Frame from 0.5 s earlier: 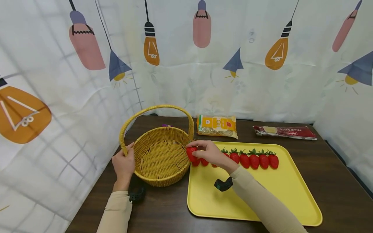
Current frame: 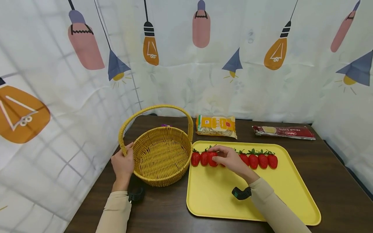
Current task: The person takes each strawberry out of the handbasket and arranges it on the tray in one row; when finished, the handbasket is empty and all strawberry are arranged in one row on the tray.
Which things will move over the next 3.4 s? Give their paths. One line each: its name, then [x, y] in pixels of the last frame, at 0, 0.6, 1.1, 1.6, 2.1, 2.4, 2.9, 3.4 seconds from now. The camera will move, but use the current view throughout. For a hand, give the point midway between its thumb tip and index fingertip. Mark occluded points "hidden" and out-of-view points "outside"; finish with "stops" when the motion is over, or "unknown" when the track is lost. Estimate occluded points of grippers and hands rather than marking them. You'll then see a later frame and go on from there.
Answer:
red strawberry: [213, 159] [233, 161] [254, 160] [273, 157] [285, 157] [285, 160] stops
right hand: [205, 156] [227, 158] [251, 157] [273, 152] [284, 154] [283, 157] stops

